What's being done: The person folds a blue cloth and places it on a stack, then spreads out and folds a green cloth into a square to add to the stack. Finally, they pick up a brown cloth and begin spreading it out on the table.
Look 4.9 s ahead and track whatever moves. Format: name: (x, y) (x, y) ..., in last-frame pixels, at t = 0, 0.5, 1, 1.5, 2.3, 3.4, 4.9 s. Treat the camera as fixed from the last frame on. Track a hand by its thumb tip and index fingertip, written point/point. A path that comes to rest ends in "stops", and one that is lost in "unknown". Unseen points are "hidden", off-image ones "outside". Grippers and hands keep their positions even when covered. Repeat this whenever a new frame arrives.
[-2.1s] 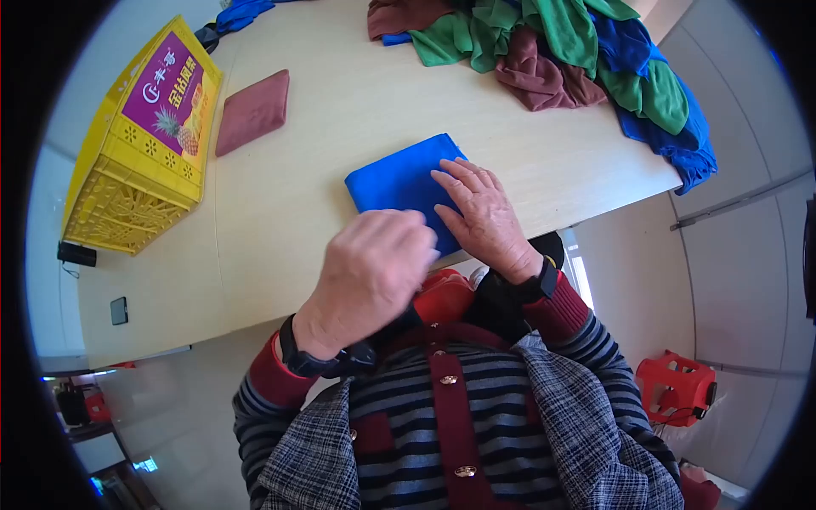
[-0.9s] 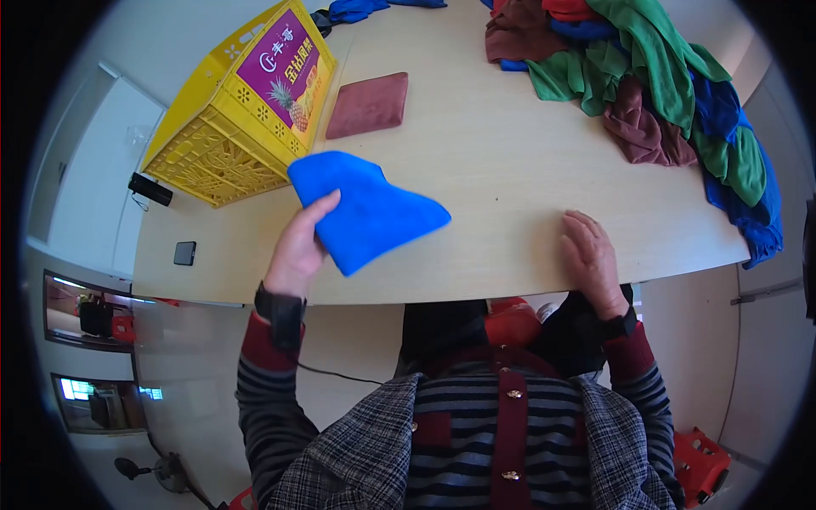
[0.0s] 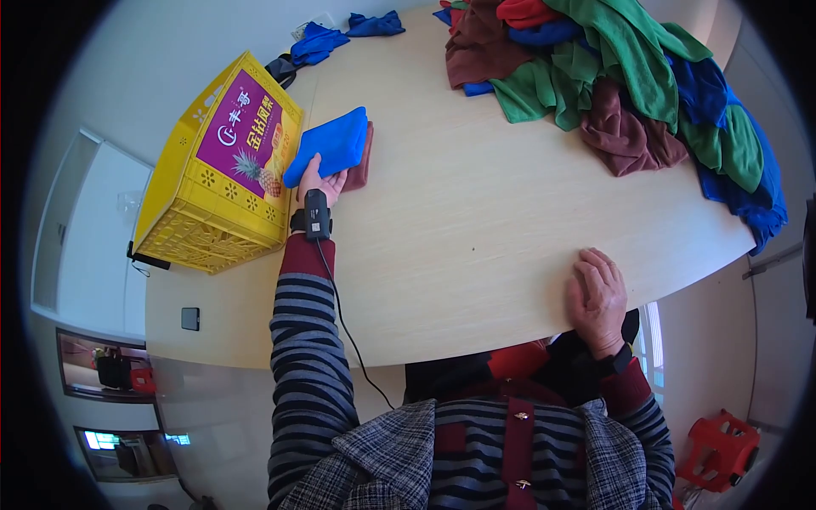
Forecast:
green cloth: (631, 54) (631, 54) (631, 54) (631, 54) (631, 54) (629, 35) (466, 266)
left hand: (317, 150)/(327, 155) (350, 156)/(328, 141) (342, 172)/(339, 145) (328, 198)/(347, 175) (351, 174)/(359, 158) (414, 333)/(419, 310) (369, 336)/(367, 349)
right hand: (578, 282)/(581, 264) (576, 281)/(579, 266) (575, 279)/(577, 268) (579, 278)/(579, 270) (583, 279)/(582, 273) (671, 104)/(673, 106) (575, 188)/(576, 176)

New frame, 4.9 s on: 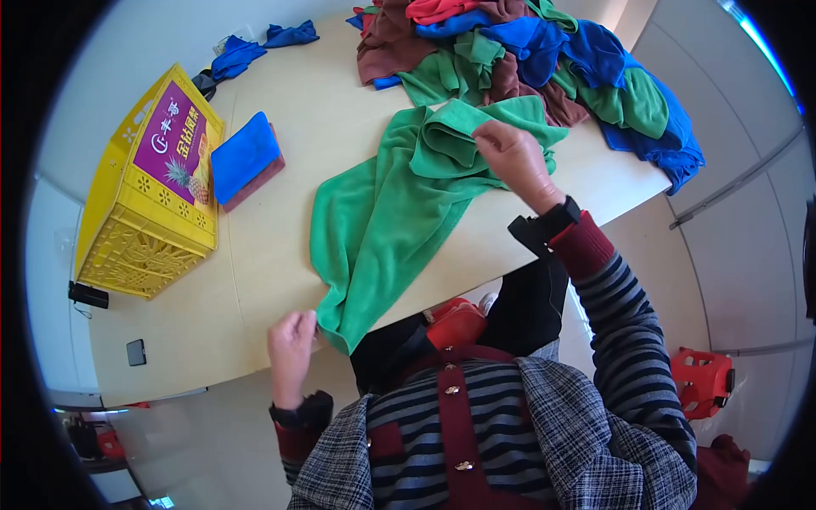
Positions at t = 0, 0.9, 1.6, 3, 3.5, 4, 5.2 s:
green cloth: (389, 223) (372, 220) (360, 228) (423, 99) (399, 221) (400, 237) (404, 254)
green cloth: (478, 134) (599, 108) (600, 130) stops
left hand: (310, 313)/(310, 328) (248, 209)/(247, 209) (237, 221)/(231, 221) (151, 191)/(146, 195) (237, 331)/(238, 324) (222, 336)/(224, 331) (401, 248)/(410, 194)
right hand: (478, 144)/(478, 134) (644, 97)/(646, 94) (417, 185)/(419, 169) (669, 53)/(662, 48) (594, 228)/(591, 223) (599, 257)/(594, 253) (420, 240)/(387, 230)

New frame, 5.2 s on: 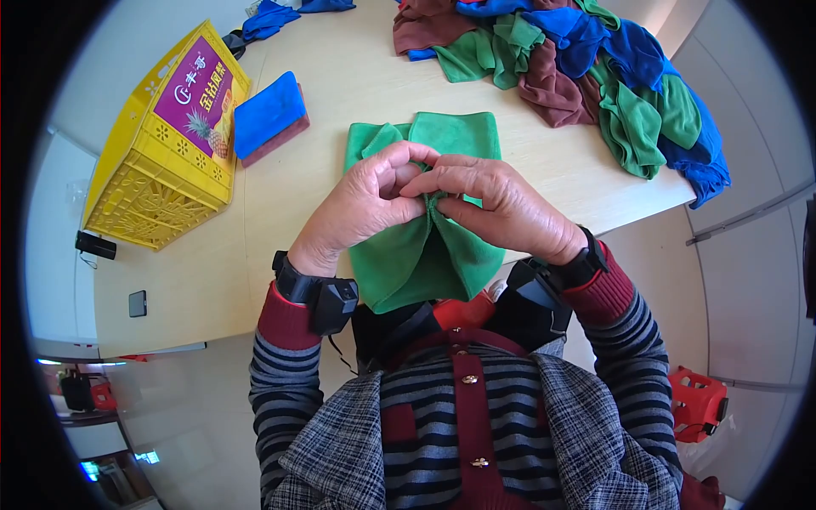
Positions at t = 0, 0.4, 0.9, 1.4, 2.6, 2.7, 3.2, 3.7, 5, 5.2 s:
green cloth: (425, 219) (433, 204) (472, 144) (567, 150) (454, 190) (443, 198) (436, 195) (442, 192) (433, 193) (433, 206)
left hand: (422, 212)/(439, 158) (427, 242)/(428, 213) (363, 271)/(376, 242) (233, 187)/(231, 121) (311, 168)/(321, 145) (333, 226)/(338, 199) (347, 283)/(344, 270) (325, 268)/(319, 253) (321, 280)/(323, 267) (322, 301)/(332, 292)
right hand: (444, 206)/(411, 190) (442, 165)/(426, 157) (567, 35)/(552, 24) (661, 24)/(642, 5) (380, 276)/(369, 268) (371, 280)/(360, 272) (472, 271)/(467, 245) (532, 231)/(529, 217) (545, 236)/(545, 228) (546, 258)/(545, 251)

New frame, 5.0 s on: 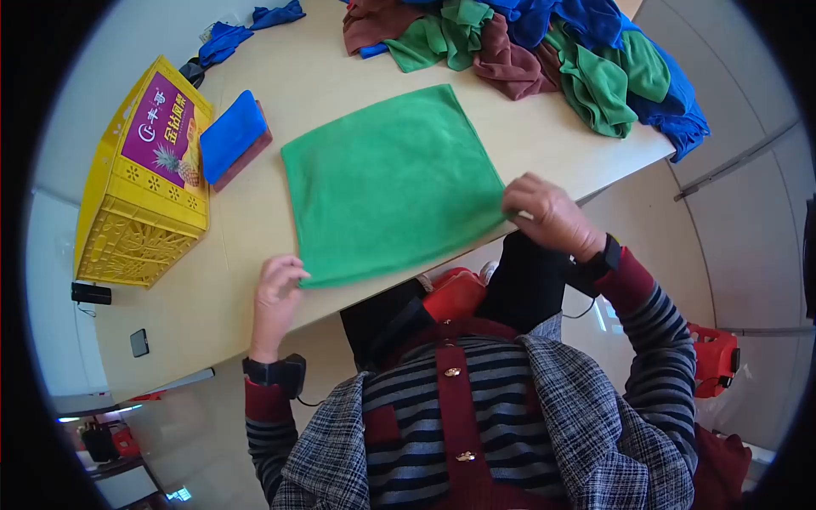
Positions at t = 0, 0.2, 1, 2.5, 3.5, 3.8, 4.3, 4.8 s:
green cloth: (389, 185) (393, 197) (398, 202) (371, 213) (371, 213) (371, 213) (371, 213) (383, 211)
left hand: (300, 289)/(299, 277) (304, 310)/(312, 300) (332, 211)/(319, 177) (452, 213)/(459, 216) (316, 144)/(320, 150) (359, 161)/(354, 162) (362, 201)/(357, 198) (367, 267)/(349, 228)
right hand: (516, 210)/(515, 202) (522, 233)/(519, 226) (458, 144)/(468, 111) (389, 128)/(396, 122) (330, 269)/(329, 278) (331, 269)/(329, 278) (348, 285)/(345, 281) (438, 196)/(435, 163)

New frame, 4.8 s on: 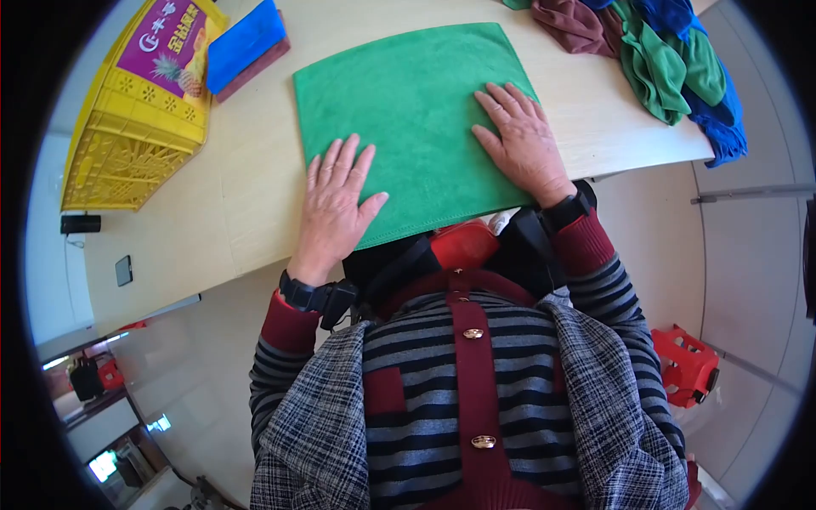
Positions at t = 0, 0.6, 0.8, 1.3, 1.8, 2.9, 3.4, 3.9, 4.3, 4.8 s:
green cloth: (418, 130) (434, 113) (434, 111) (422, 124) (427, 119) (423, 89) (417, 107) (410, 125) (405, 107) (409, 105)
left hand: (383, 195)/(369, 147) (393, 190)/(381, 142) (388, 202)/(381, 155) (363, 89)/(351, 52) (370, 83)/(358, 51) (378, 179)/(369, 128) (361, 239)/(355, 188) (322, 240)/(310, 226) (311, 110)/(304, 107) (311, 147)/(285, 116)
right hand: (478, 129)/(481, 92) (416, 181)/(420, 128) (446, 175)/(446, 126) (406, 60)/(419, 25) (481, 48)/(496, 23) (477, 145)/(475, 98) (510, 198)/(495, 143) (559, 175)/(541, 159) (482, 54)/(486, 52) (522, 94)/(526, 75)

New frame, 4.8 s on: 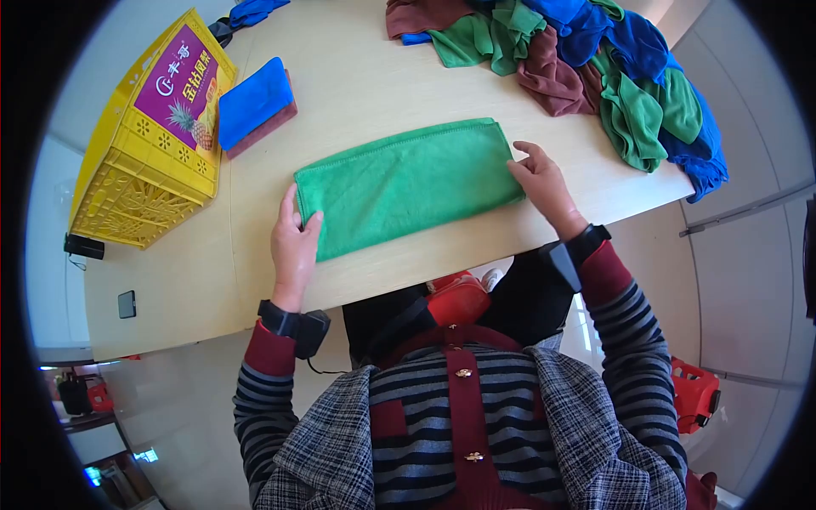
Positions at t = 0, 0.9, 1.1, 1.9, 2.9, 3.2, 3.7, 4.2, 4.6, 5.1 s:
green cloth: (408, 185) (408, 187) (406, 187) (401, 203) (401, 193) (413, 190) (399, 196) (408, 193) (412, 196) (402, 197)
left hand: (319, 216)/(295, 184) (364, 215)/(359, 180) (392, 219)/(379, 181) (366, 228)/(338, 191) (348, 241)/(328, 209) (349, 243)/(328, 210) (350, 242)/(320, 212) (329, 229)/(304, 228) (328, 217)/(319, 191) (307, 212)/(286, 187)
right hand: (508, 166)/(512, 145) (402, 206)/(402, 166) (393, 209)/(397, 166) (471, 192)/(473, 154) (483, 199)/(491, 162) (484, 201)/(493, 162) (464, 212)/(464, 178) (464, 212)/(469, 180) (465, 211)/(468, 178) (403, 268)/(414, 201)

